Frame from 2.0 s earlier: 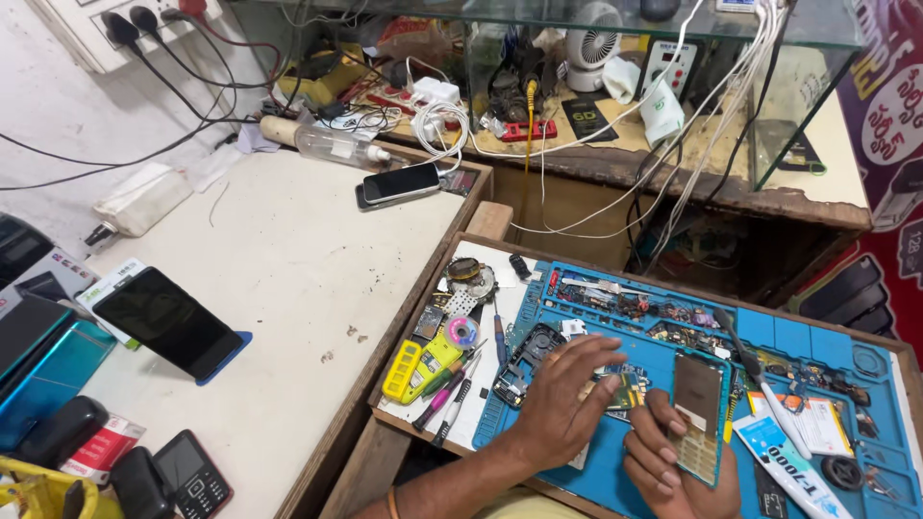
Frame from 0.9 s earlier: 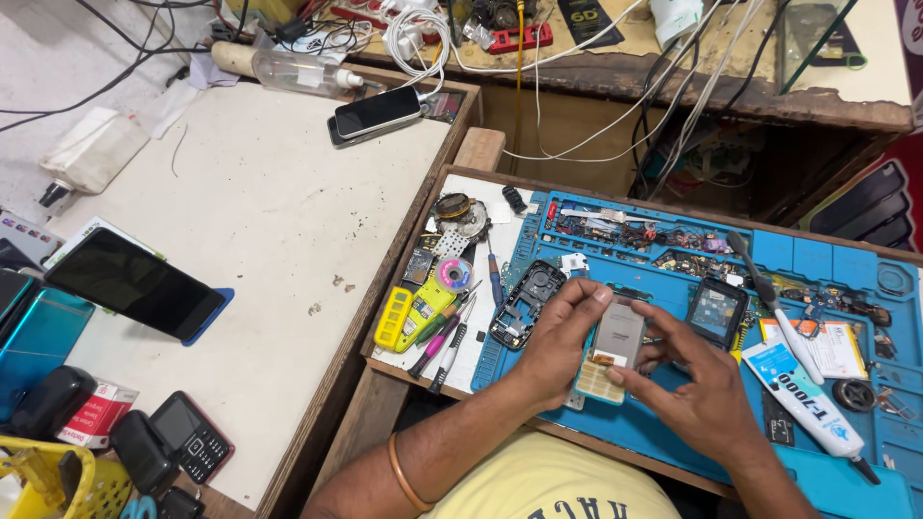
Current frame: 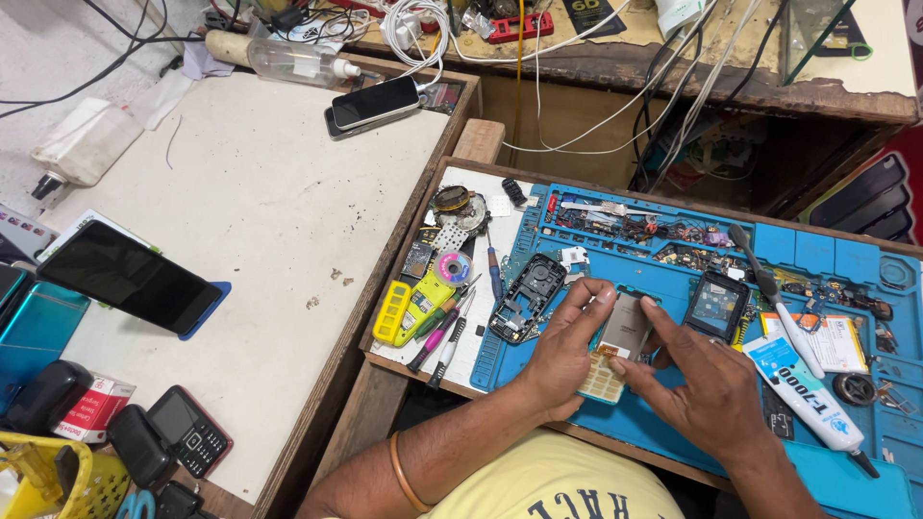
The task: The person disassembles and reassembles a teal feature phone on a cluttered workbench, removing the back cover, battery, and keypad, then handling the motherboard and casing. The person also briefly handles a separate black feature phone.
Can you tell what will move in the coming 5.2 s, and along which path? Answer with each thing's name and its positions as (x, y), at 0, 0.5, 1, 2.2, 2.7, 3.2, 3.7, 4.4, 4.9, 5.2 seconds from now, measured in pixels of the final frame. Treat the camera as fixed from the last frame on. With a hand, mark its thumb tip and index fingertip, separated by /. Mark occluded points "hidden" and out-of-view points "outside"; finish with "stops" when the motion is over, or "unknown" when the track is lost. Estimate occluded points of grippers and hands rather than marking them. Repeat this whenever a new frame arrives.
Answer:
teal phone front casing: (617, 346) (638, 324) (631, 331) (638, 345) (649, 349) (650, 325) (647, 338) (648, 345) (629, 343) (614, 338)
silver-backed LCD screen: (625, 327) (645, 308) (638, 312) hidden hidden (637, 316) (636, 329) (634, 336) (626, 313) (623, 312)
left hand: (604, 294)/(615, 300) (621, 324)/(635, 314) (623, 321)/(635, 311) (648, 349)/(659, 328) (658, 354)/(660, 334) (610, 293)/(624, 274) (617, 316)/(622, 295) (632, 329)/(637, 309) (613, 299)/(644, 283) (597, 279)/(653, 298)
right hand: (617, 371)/(646, 300) (643, 342)/(693, 269) (649, 349)/(651, 348) (665, 363)/(669, 336) (673, 345)/(681, 322) (658, 351)/(668, 330) (647, 362)/(661, 330) (660, 354)/(658, 341) (660, 338)/(631, 330) (639, 349)/(621, 340)

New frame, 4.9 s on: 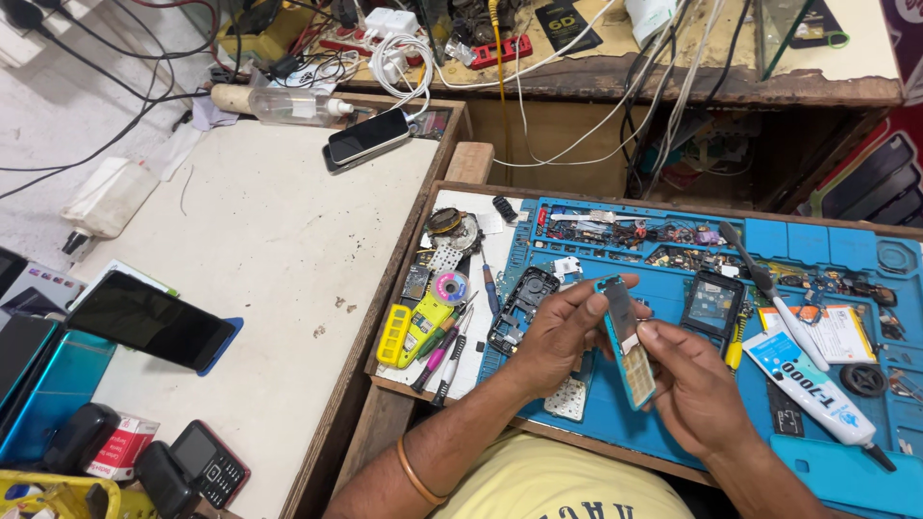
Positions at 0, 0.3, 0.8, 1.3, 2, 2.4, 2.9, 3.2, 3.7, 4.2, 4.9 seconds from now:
teal phone front casing: (625, 342) (609, 338) (612, 341) (614, 345) stops
left hand: (598, 299)/(633, 282) (582, 281)/(643, 295) (591, 285)/(638, 314) (594, 293)/(637, 308) (589, 290)/(640, 288) (591, 294)/(640, 285) (577, 290)/(634, 278) (578, 292)/(634, 279) (583, 293)/(635, 282) (581, 294)/(630, 277) (578, 297)/(626, 281)
right hand: (657, 335)/(628, 329) (635, 348)/(618, 340) (616, 362)/(622, 340) (619, 362)/(620, 346) (617, 369)/(626, 357) (618, 371)/(630, 366) (615, 376)/(631, 368) (614, 381)/(626, 366) (623, 373)/(627, 359) (624, 372)/(634, 361) (613, 362)/(621, 352)

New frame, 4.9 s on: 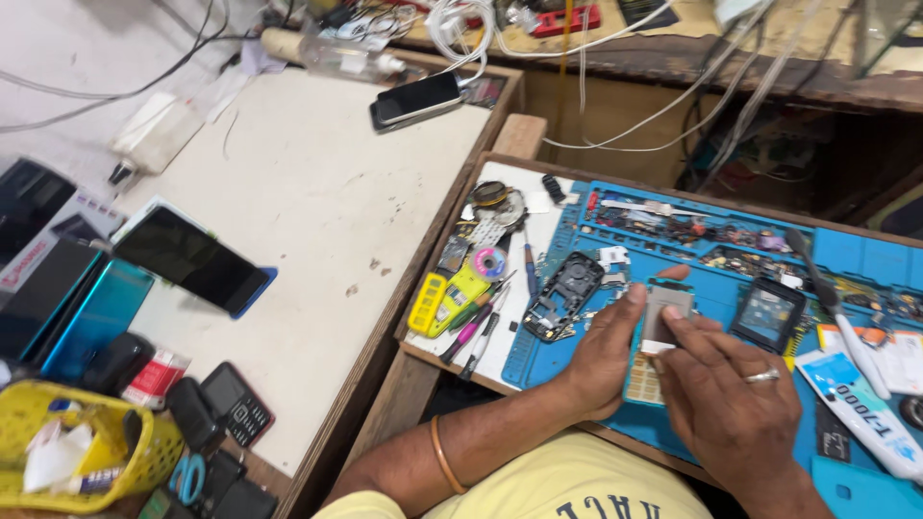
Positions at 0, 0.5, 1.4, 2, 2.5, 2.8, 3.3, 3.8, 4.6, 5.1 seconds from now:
teal phone front casing: (656, 346) (634, 352) (651, 333) (662, 344) (646, 358) (653, 381) (657, 374) (648, 382) (619, 356) (723, 304)
silver-backed LCD screen: (665, 319) (647, 330) (658, 309) (660, 321) (638, 338) (650, 363) (660, 362) (644, 372) (610, 336) (726, 277)
left hand: (631, 289)/(684, 278) (641, 327)/(658, 325) (633, 324)/(649, 332) (645, 338)/(655, 341) (631, 346)/(625, 354) (644, 369)/(639, 368) (645, 349)/(655, 333) (641, 365)/(645, 357) (635, 337)/(635, 322) (595, 288)/(607, 274)
right hand: (661, 361)/(673, 351) (691, 355)/(708, 318) (693, 338)/(668, 345) (672, 354)/(671, 353) (659, 370)/(655, 364) (667, 364)/(685, 392) (673, 372)/(674, 366) (661, 381)/(671, 371) (638, 379)/(630, 370) (754, 321)/(731, 311)

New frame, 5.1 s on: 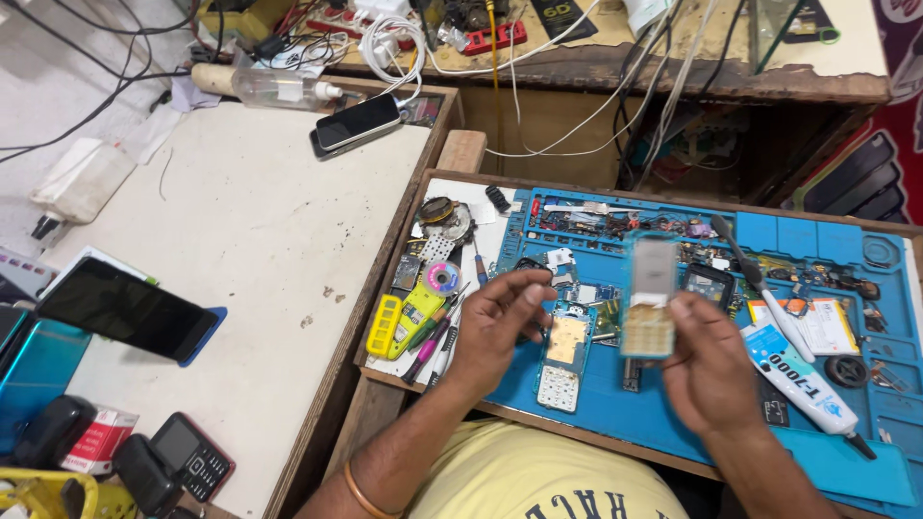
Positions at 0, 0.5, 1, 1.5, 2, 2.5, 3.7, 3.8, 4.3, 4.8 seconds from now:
teal phone front casing: (650, 297) (668, 288) (676, 284) (681, 281) (633, 311) (623, 317) (639, 325) stops
silver-backed LCD screen: (653, 271) (680, 264) (687, 260) (689, 259) (633, 286) (623, 298) (636, 296) (651, 300) (690, 278) (611, 311)
teal phone body with white keypad board: (564, 358) (564, 358) (561, 355) (569, 350) (503, 304) (510, 298) (508, 284) (504, 301) stops
blue circuit board with yellow tape: (607, 319) (607, 319) (607, 319) (607, 319) (607, 319) (607, 319) (607, 319) (607, 319) (584, 327) (584, 328)
left hand: (534, 296)/(546, 281) (577, 383)/(535, 320) (579, 384)/(539, 347) (581, 370)/(569, 309) (522, 300)/(533, 278) (518, 293)/(533, 275) (584, 343)/(573, 304) (588, 348)/(573, 308) (572, 358)/(550, 333) (581, 360)/(576, 309)
right hand: (682, 309)/(662, 302) (705, 294)/(678, 288) (708, 304)/(697, 287) (713, 302)/(710, 285) (666, 317)/(660, 302) (656, 323)/(670, 299) (647, 336)/(657, 326) (655, 332)/(659, 325) (722, 296)/(733, 290) (615, 359)/(626, 357)

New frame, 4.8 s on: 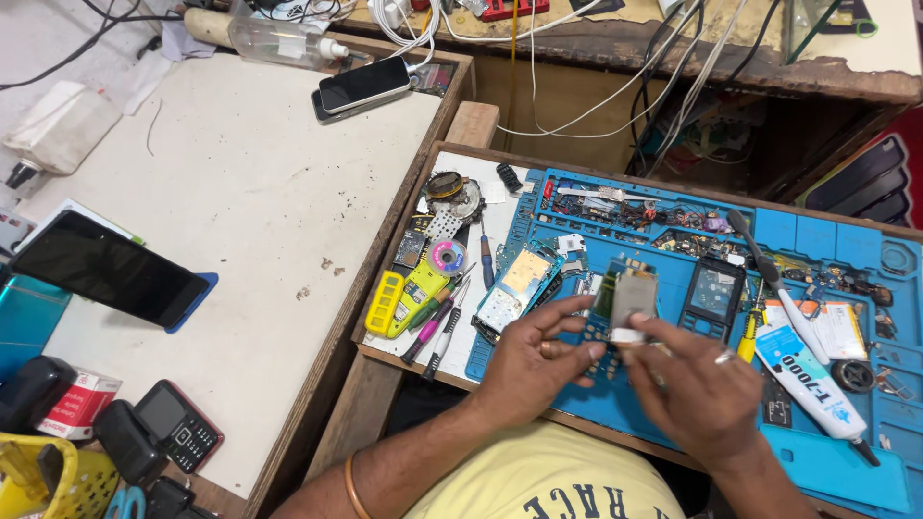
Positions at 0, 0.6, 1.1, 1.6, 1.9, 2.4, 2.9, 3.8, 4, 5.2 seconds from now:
silver-backed LCD screen: (632, 304) (617, 314) (622, 323) (665, 329) (632, 335) (717, 291) (757, 284) (680, 278) (646, 293) (707, 286)
blue circuit board with yellow tape: (603, 320) (592, 335) (591, 342) (595, 350) (609, 363) (655, 323) (686, 304) (601, 335) stops
black phone front casing: (712, 300) (712, 300) (712, 300) (712, 300) (712, 300) (712, 300) (712, 300) (682, 314) (628, 310) (694, 307)
left hand: (596, 353)/(593, 299) (596, 360)/(592, 330) (593, 343)/(584, 331) (599, 347)/(585, 342) (610, 357)/(598, 351) (627, 329)/(620, 319) (664, 328)/(663, 292) (661, 246)/(676, 248) (631, 251)/(647, 252) (629, 290)/(631, 262)
right hand: (631, 354)/(644, 353) (613, 361)/(619, 351) (638, 344)/(665, 307) (667, 335)/(685, 313) (630, 359)/(639, 305) (743, 295)/(741, 294) (753, 284)/(772, 275) (691, 320)/(690, 291) (645, 340)/(655, 326) (721, 296)/(721, 274)

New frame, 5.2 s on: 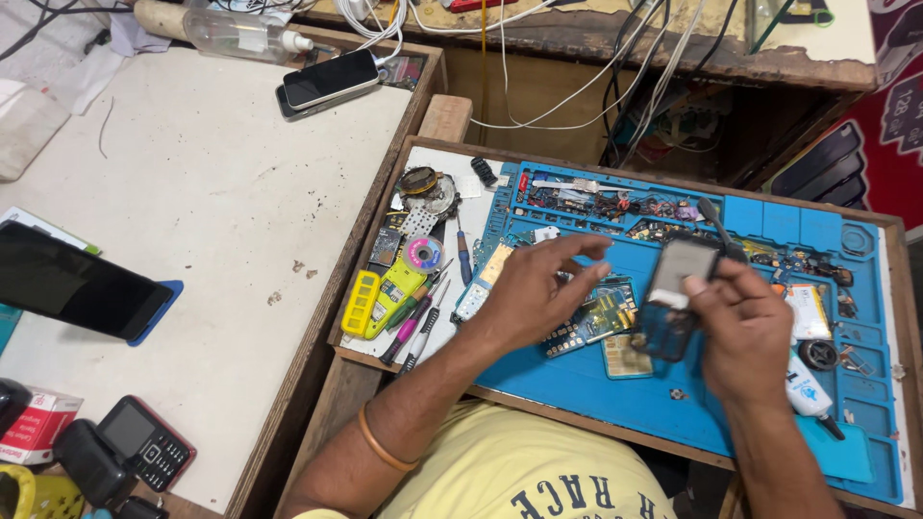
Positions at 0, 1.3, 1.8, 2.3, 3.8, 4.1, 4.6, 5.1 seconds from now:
silver-backed LCD screen: (681, 272) (653, 286) (637, 288) (619, 290) (436, 221) (485, 240) (610, 314) (617, 303)
teal phone body with white keypad board: (483, 283) (483, 283) (483, 283) (483, 283) (483, 283) (483, 283) (483, 283) (509, 266)
blue circuit board with yellow tape: (591, 320) (628, 306) (650, 310) (657, 299) (681, 286) (680, 294) (692, 290) (692, 290)
black phone front casing: (672, 300) (660, 314) (653, 334) (632, 323) (416, 247) (455, 270) (598, 346) (613, 338)
left hand: (605, 280)/(606, 251) (627, 299)/(598, 288) (670, 332)/(619, 289) (609, 291)/(595, 261) (423, 212)/(414, 183) (471, 232)/(460, 202) (592, 311)/(584, 264) (524, 291)/(505, 236)
right hand: (694, 283)/(694, 261) (659, 308)/(696, 255) (658, 314)/(662, 288) (675, 299)/(658, 290) (685, 293)/(704, 273) (675, 296)/(697, 268) (624, 339)/(615, 317) (636, 327)/(622, 312)

